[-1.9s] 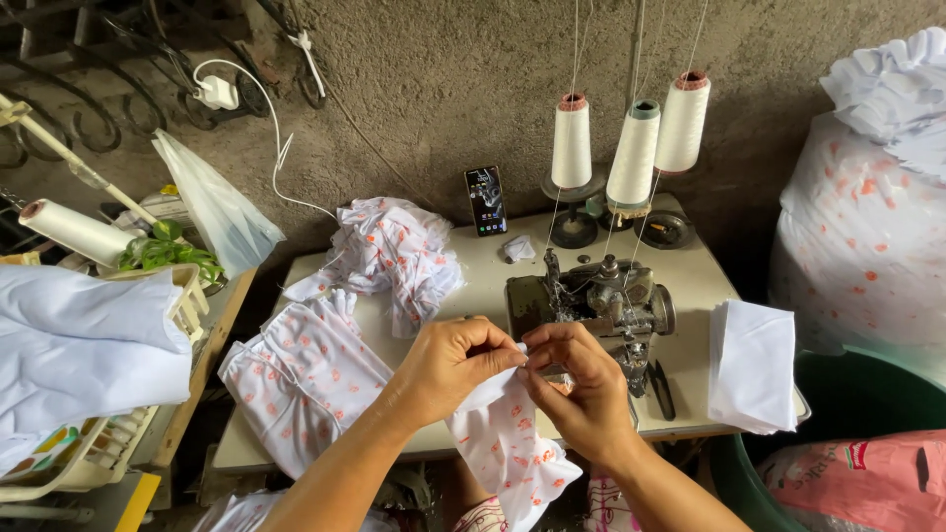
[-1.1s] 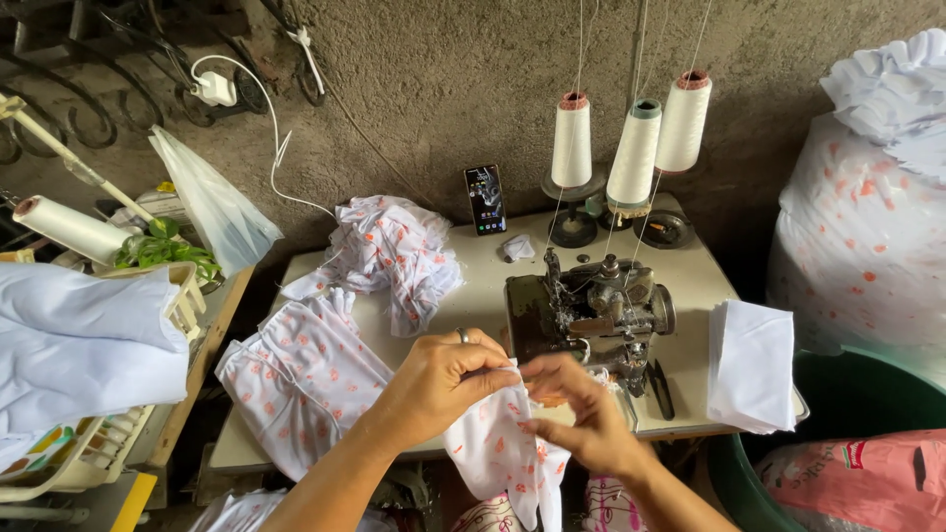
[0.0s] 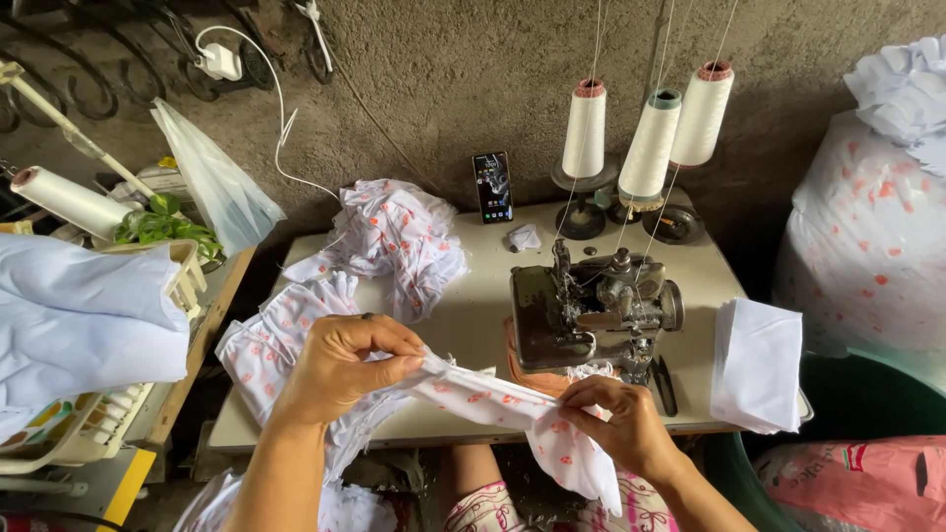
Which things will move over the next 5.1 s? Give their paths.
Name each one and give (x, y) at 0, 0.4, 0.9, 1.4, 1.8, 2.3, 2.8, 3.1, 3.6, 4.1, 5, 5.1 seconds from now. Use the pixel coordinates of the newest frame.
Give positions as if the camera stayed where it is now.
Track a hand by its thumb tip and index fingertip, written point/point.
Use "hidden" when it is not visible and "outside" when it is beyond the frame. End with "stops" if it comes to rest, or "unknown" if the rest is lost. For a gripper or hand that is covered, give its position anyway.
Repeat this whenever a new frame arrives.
white shorts with orange print: (525, 417) (526, 409) (557, 441) (569, 439) (568, 434) (560, 420) (557, 413) (552, 409) (554, 390) (557, 366) (577, 378) (578, 378)
left hand: (415, 366)/(414, 355) (495, 312)/(496, 306) (557, 351)/(559, 340) (567, 360)/(573, 332) (575, 355)/(577, 332) (574, 366)/(573, 338) (576, 367)/(573, 345) (576, 366)/(574, 342) (572, 354)/(546, 299) (582, 437)/(556, 419) (577, 442)/(562, 451) (609, 444)/(597, 450)
right hand: (563, 414)/(564, 412) (568, 433)/(568, 428) (574, 497)/(575, 498) (600, 490)/(596, 485) (593, 488)/(591, 480) (587, 453)/(589, 456) (584, 426)/(583, 424) (583, 402)/(581, 399) (584, 378)/(580, 384) (587, 434)/(586, 434) (669, 437)/(672, 441) (656, 445)/(652, 439)

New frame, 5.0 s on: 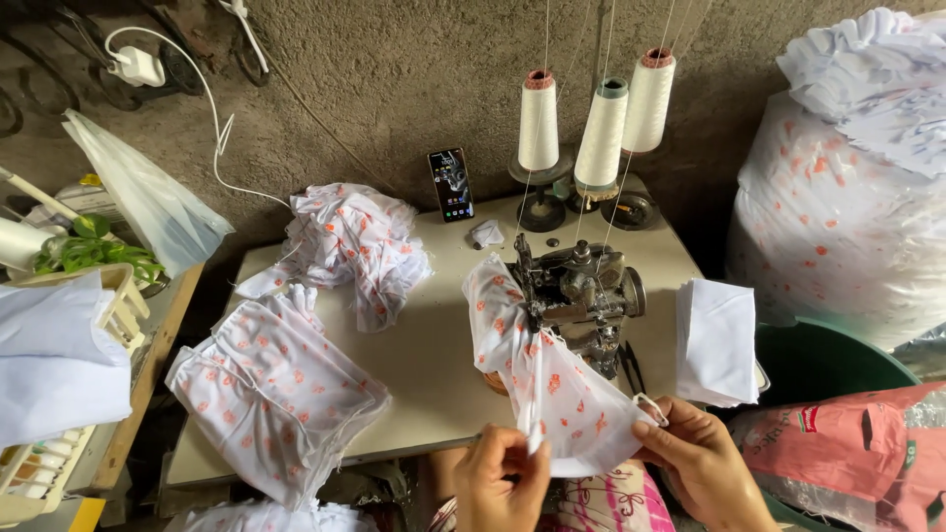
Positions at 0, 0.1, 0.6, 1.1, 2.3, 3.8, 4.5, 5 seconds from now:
white shorts with orange print: (544, 377) (545, 378) (540, 372) (544, 364) (500, 337) (514, 344) (498, 302) (466, 318)
left hand: (547, 444)/(532, 456) (578, 444)/(567, 451) (617, 461)/(618, 447) (548, 387)/(576, 382) (529, 361)/(527, 346) (505, 300)/(509, 273) (471, 246)/(477, 257) (428, 285)/(426, 278)
right hand: (638, 426)/(641, 430) (626, 436)/(622, 431) (628, 459)/(618, 442) (646, 425)/(637, 408) (569, 483)/(565, 482) (549, 388)/(561, 386) (544, 352)/(540, 329) (534, 361)/(539, 342)

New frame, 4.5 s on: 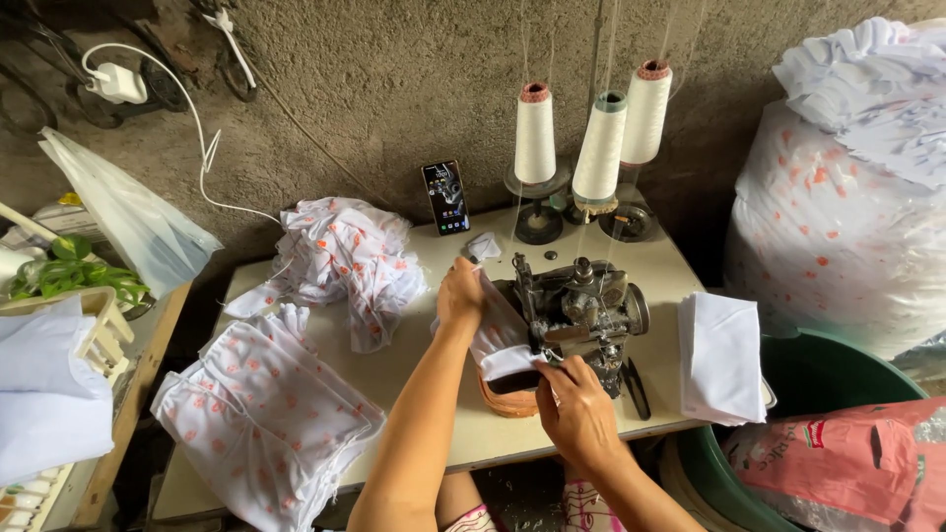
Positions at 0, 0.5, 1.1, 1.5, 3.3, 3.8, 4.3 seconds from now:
white shorts with orange print: (495, 328) (463, 344) (554, 455) (539, 515) (492, 512) outside (341, 507)
left hand: (466, 270)/(473, 281) (423, 312)/(421, 303) (543, 504)/(525, 507) (528, 496)/(521, 490) unknown
right hand: (544, 381)/(539, 357) (534, 390)/(538, 370) (575, 374)/(572, 383) (547, 520)/(538, 523) (528, 425)/(487, 417) (519, 510)/(506, 511) (386, 405)/(377, 396)

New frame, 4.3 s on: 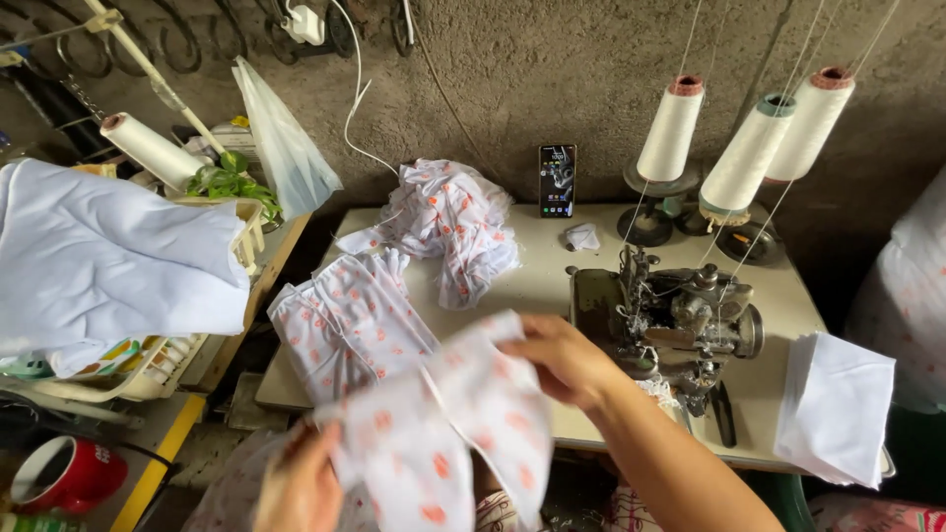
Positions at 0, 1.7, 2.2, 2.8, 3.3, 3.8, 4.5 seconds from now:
white shorts with orange print: (440, 429) (352, 335) stops
white shorts with orange print: (473, 260) (473, 260) (473, 260) (473, 260) (473, 260) (466, 249) (485, 363)
right hand: (498, 350)/(489, 341) (502, 413)/(500, 392) (504, 414)/(502, 393) (507, 413)/(505, 394) (489, 421)/(494, 392) (486, 414)/(491, 388) (510, 421)/(508, 404)

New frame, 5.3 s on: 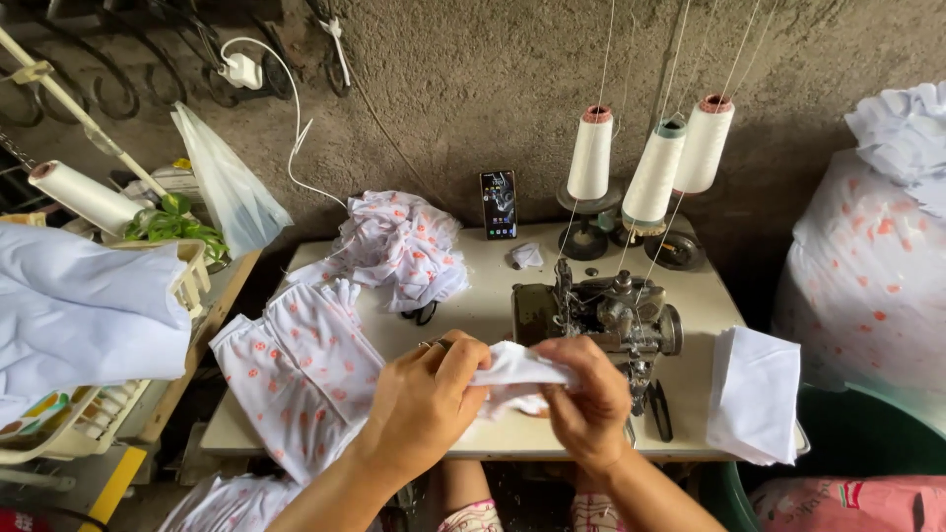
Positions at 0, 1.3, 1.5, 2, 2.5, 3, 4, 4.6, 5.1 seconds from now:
white shorts with orange print: (510, 377) (533, 454) (534, 439) (493, 438) (505, 426) (525, 430) (562, 455) (554, 447) (553, 429)
left hand: (469, 380)/(476, 366) (585, 371)/(551, 370) (537, 347)/(544, 336) (451, 357)/(445, 355) (467, 359)/(469, 353) (536, 335)/(538, 329) (557, 389)/(572, 352) (574, 378)/(572, 353) (577, 383)/(574, 358)
right hand: (545, 378)/(544, 356) (575, 419)/(594, 394) (533, 450)/(537, 429) (555, 454)/(553, 444) (553, 452)/(554, 445) (554, 486)/(549, 484) (583, 523)/(579, 508) (573, 474)/(577, 481) (574, 438)/(572, 452)

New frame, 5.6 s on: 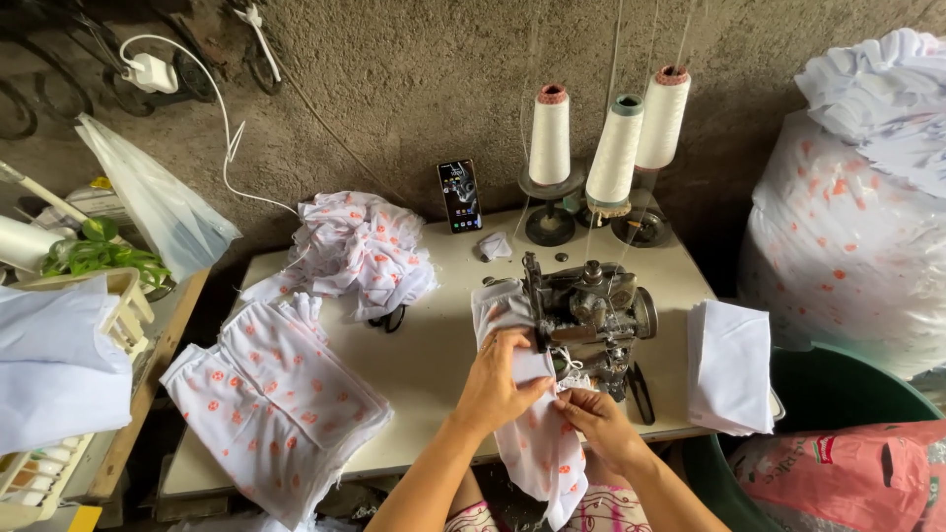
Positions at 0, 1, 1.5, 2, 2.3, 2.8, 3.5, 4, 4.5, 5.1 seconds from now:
white shorts with orange print: (532, 421) (531, 391) (541, 401) (545, 395) (544, 396) (547, 403) (510, 358) (523, 378) (509, 359) (511, 341)
left hand: (550, 379)/(527, 342) (549, 498)/(535, 498) (506, 488)/(490, 499) (626, 525)/(625, 525) outside/(632, 526) (544, 412)/(547, 394) (548, 379)/(546, 362) (555, 375)/(556, 356) (557, 378)/(549, 362) (540, 348)/(529, 343)
right hand: (557, 402)/(554, 416) (590, 426)/(571, 442) (623, 495)/(629, 506) (631, 531)/(642, 482) outside/(640, 482) (663, 486)/(664, 472) (600, 527)/(599, 511) (578, 500)/(580, 497) (555, 467)/(560, 468) (561, 422)/(575, 418)

